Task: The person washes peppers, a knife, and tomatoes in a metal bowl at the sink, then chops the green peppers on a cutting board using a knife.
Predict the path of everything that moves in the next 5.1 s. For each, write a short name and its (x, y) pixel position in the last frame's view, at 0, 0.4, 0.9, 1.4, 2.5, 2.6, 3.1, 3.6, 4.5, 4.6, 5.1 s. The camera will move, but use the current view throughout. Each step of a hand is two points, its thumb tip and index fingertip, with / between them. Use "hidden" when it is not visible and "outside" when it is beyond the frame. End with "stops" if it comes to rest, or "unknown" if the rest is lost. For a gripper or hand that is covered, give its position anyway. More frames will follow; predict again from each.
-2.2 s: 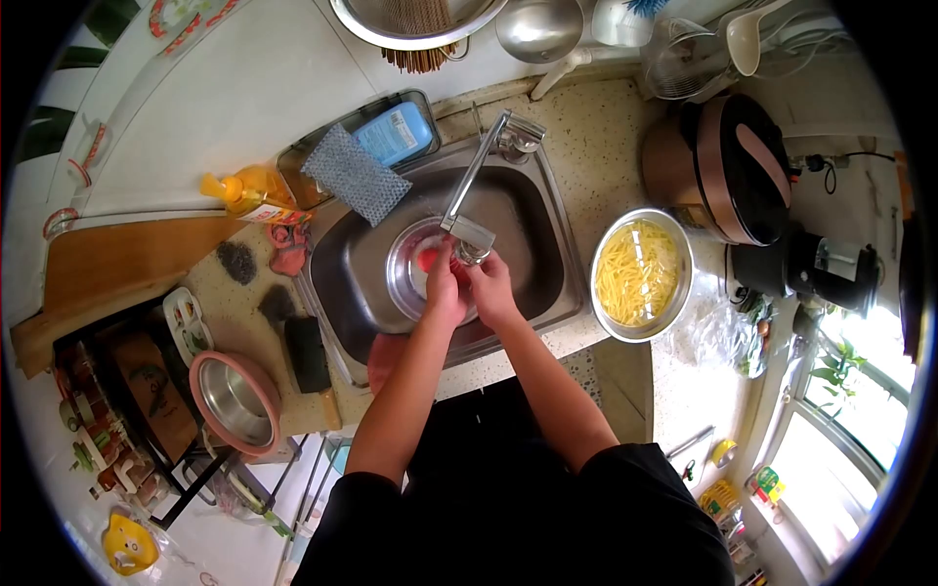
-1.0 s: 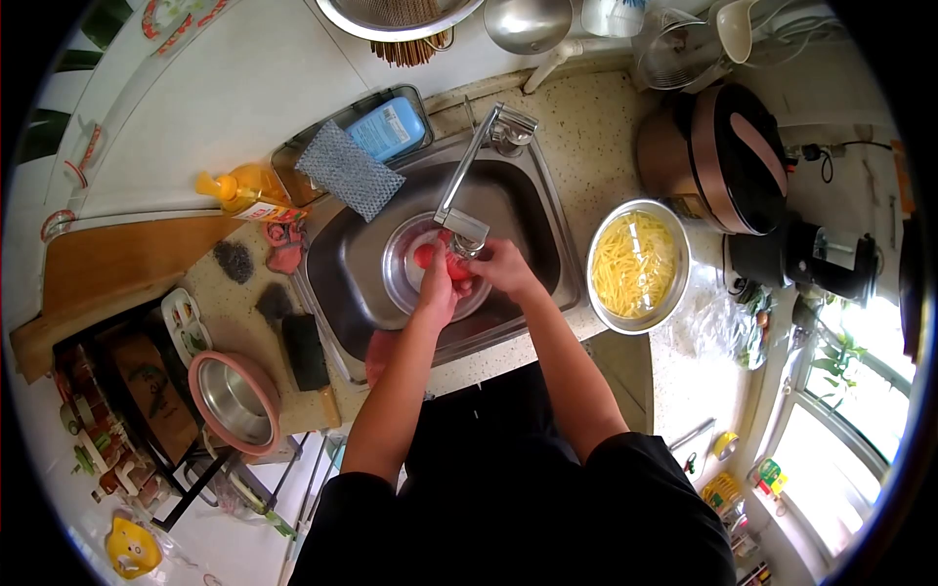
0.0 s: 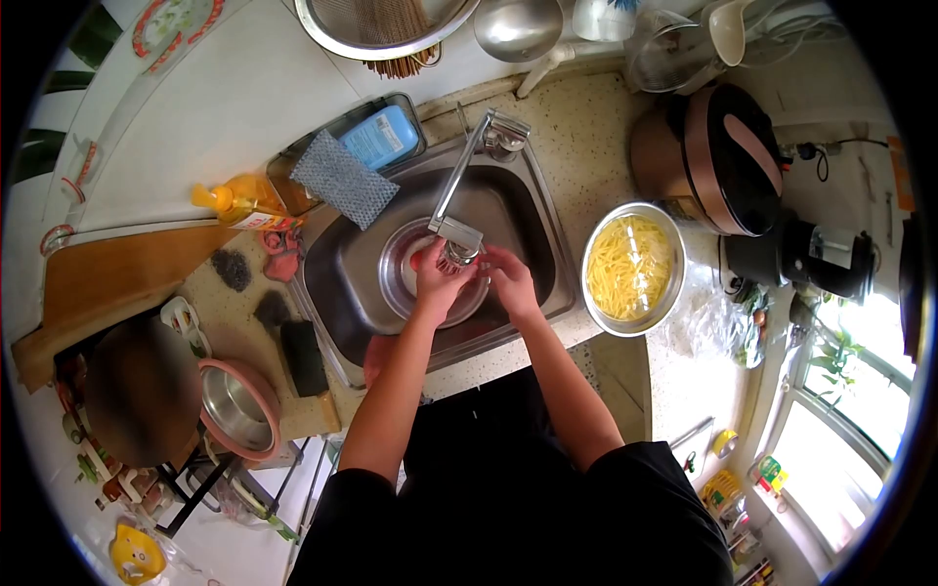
red tomato: (447, 265) (442, 270) (428, 291) (419, 289) stops
pink dishcloth: (377, 357) (377, 357) (377, 357) (377, 357) (394, 359) (400, 353) (433, 333) (437, 308) (372, 383) (369, 384) (363, 388)
left hand: (476, 266)/(456, 234) (459, 276)/(443, 245) (428, 293)/(424, 274) (406, 330)/(398, 313) (396, 374)/(391, 364) (383, 362)/(381, 359) (402, 306)/(426, 311) (400, 328)/(406, 311) (372, 397)/(350, 380) (369, 401)/(345, 388) (334, 406)/(312, 405)
right hand: (491, 269)/(486, 247) (484, 273)/(479, 256) (470, 306)/(463, 287) (476, 276)/(476, 268) (485, 275)/(479, 253) (489, 312)/(482, 296) (420, 325)/(414, 327) (439, 293)/(442, 295) (401, 408)/(370, 395) (400, 412)/(368, 400) (389, 409)/(369, 400)

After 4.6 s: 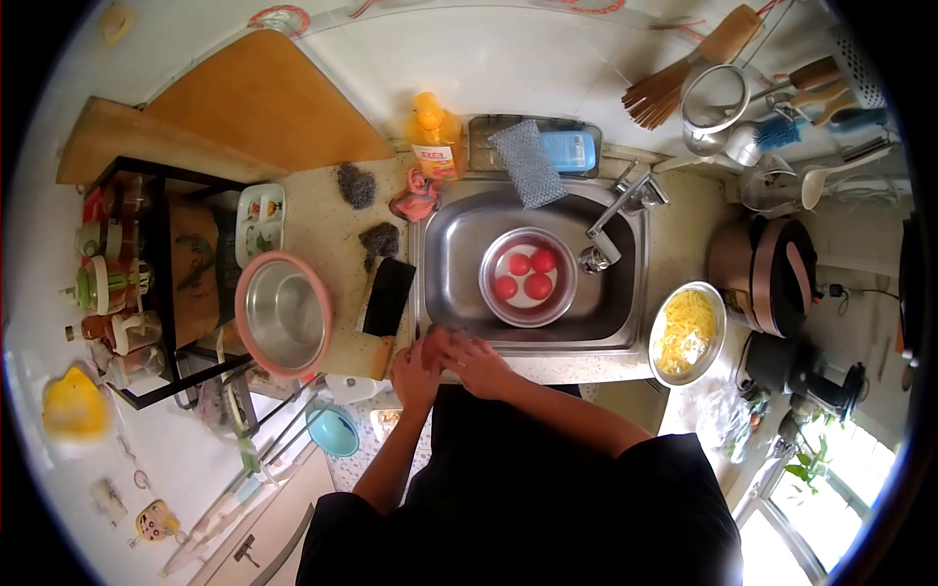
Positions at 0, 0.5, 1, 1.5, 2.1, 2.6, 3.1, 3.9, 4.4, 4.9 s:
cleaver with wooden handle: (387, 305) (387, 305) (398, 301) (468, 292) (576, 373) (669, 466) (645, 518) (580, 576) (594, 572) (633, 561)
white cutting board with gray rim: hidden hidden hidden hidden (639, 533) (639, 533) (639, 533) (639, 533) (637, 532) (645, 509)
left hand: (438, 360)/(421, 340) (392, 354)/(370, 344) (396, 361)/(380, 350) (448, 329)/(459, 341) (537, 423)/(527, 411) (624, 488)/(631, 473) (605, 513)/(616, 506) (638, 525)/(650, 512) (650, 519)/(655, 509) (664, 494)/(666, 486)
right hand: (464, 380)/(442, 358) (461, 372)/(448, 357) (484, 365)/(478, 346) (522, 370)/(527, 351) (563, 439)/(565, 430) (631, 484)/(631, 468) (615, 525)/(616, 520) (560, 578)/(557, 575) (575, 578)/(573, 575) (610, 569)/(607, 568)

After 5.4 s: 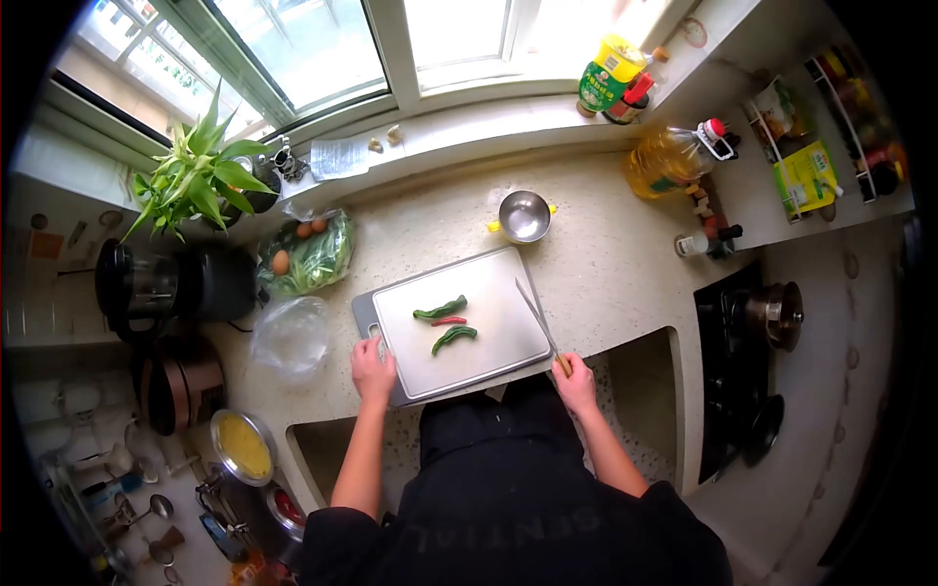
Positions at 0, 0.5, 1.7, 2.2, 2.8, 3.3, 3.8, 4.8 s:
cleaver with wooden handle: (535, 316) (539, 306) (514, 323) (514, 324) (515, 325) (514, 324) (516, 324) (564, 321)
long green pepper: (441, 309) (474, 309) hidden hidden hidden hidden hidden (509, 321)
left hand: (389, 352)/(380, 337) (470, 313)/(470, 308) (541, 305)/(517, 269) (546, 307)/(526, 269) (549, 310)/(536, 272) (546, 308)/(533, 272) (540, 304)/(535, 271) (500, 328)/(510, 317)
right hand: (554, 363)/(563, 360) (558, 351)/(567, 347) (521, 366)/(535, 363) (519, 371)/(524, 392) (514, 371)/(516, 393) (515, 370)/(520, 391) (513, 374)/(522, 391) (570, 381)/(568, 378)

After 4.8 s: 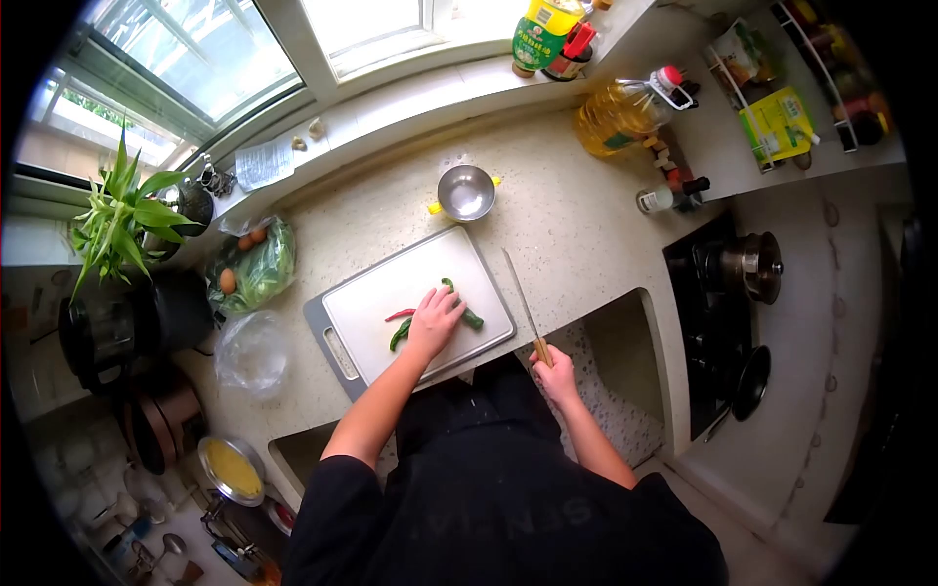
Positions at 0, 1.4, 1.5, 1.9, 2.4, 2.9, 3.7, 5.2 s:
cleaver with wooden handle: (522, 299) (494, 299) (488, 302) (494, 301) (486, 306) stops
right hand: (536, 362)/(534, 359) (522, 345)/(530, 341) (519, 343)/(527, 339) (523, 342)/(529, 339) (519, 346)/(527, 342) (516, 346)/(526, 345) stops

